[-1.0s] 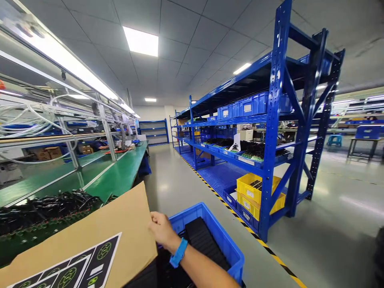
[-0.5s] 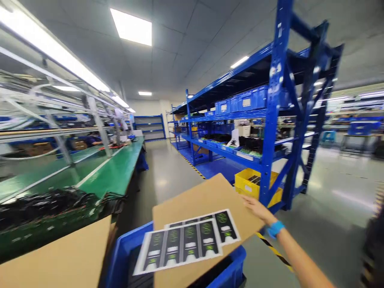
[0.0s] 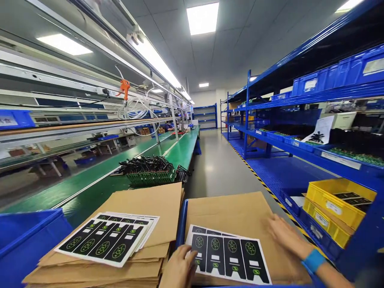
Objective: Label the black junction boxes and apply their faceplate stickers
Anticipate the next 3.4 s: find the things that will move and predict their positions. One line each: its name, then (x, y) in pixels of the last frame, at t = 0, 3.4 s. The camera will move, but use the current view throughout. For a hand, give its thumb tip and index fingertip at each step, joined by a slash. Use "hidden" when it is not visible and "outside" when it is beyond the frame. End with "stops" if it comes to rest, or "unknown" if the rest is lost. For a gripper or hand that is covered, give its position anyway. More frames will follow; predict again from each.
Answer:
right hand: (275, 230)/(269, 226) outside

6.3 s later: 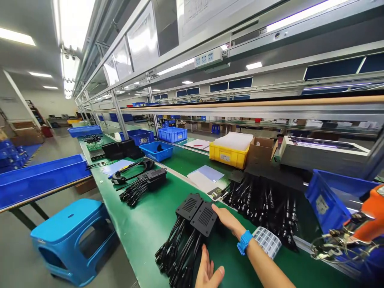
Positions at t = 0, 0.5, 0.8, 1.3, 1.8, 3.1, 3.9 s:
stack of black junction boxes with cables: (204, 222) (203, 225) (204, 229) (224, 266) outside outside outside
orange hanging electric screwdriver: (372, 214) (372, 214) (372, 214) (372, 214) (372, 214) outside outside
left hand: (220, 266)/(210, 240) (199, 273)/(192, 242) (201, 242)/(200, 240) (220, 285)/(202, 237) outside outside outside
right hand: (210, 204)/(208, 219) (210, 206)/(212, 220) (208, 210)/(212, 221) (231, 253)/(235, 228) outside outside/(376, 192) outside

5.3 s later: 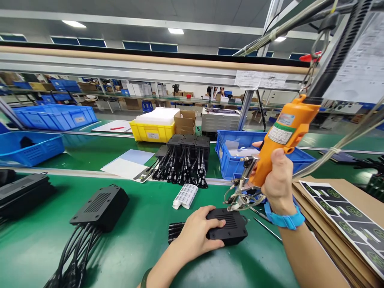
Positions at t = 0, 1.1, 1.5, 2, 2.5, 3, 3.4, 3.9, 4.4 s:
orange hanging electric screwdriver: (281, 140) (337, 128) (306, 148) (307, 161) (341, 123) (278, 152) (293, 166) (285, 119) (260, 142)
right hand: (276, 148)/(257, 145) (337, 145)/(285, 135) (309, 161)/(272, 149) (303, 183)/(272, 176) (368, 135)/(291, 127) (270, 173)/(247, 165) (283, 195)/(252, 180) (281, 138)/(250, 134) (253, 157)/(236, 157)

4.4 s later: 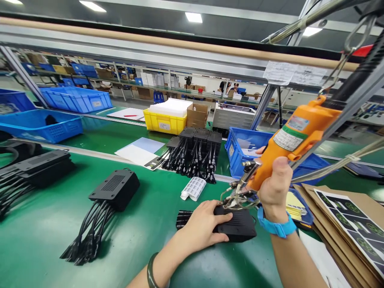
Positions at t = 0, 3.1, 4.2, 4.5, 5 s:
thin black junction box with cables: (232, 220) (209, 199) (202, 199) stops
orange hanging electric screwdriver: (288, 142) hidden (332, 172) (355, 176) (316, 147)
left hand: (228, 243)/(232, 216) (207, 199)/(204, 201) (222, 244)/(228, 220) stops

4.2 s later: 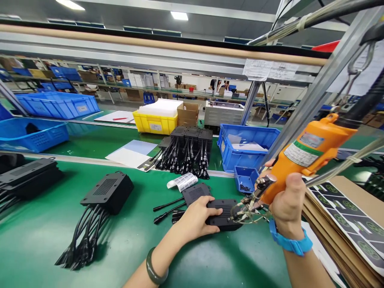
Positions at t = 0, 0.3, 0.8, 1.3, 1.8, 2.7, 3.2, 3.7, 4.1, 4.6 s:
orange hanging electric screwdriver: (300, 156) (315, 157) (287, 136) (281, 145) (301, 113) (290, 135) (285, 145) (287, 165) (297, 108) (246, 135)
left hand: (216, 234)/(221, 211) (216, 233)/(221, 212) (214, 233)/(221, 213) (206, 241)/(220, 211) (212, 238)/(225, 209) (223, 235)/(226, 210) stops
right hand: (293, 174)/(268, 169) (314, 172)/(279, 159) (283, 145)/(260, 142) (276, 157)/(256, 157) (296, 131)/(266, 126) (285, 151)/(259, 142) (283, 161)/(256, 162) (278, 182)/(256, 172) (296, 128)/(261, 119) (240, 147)/(226, 143)

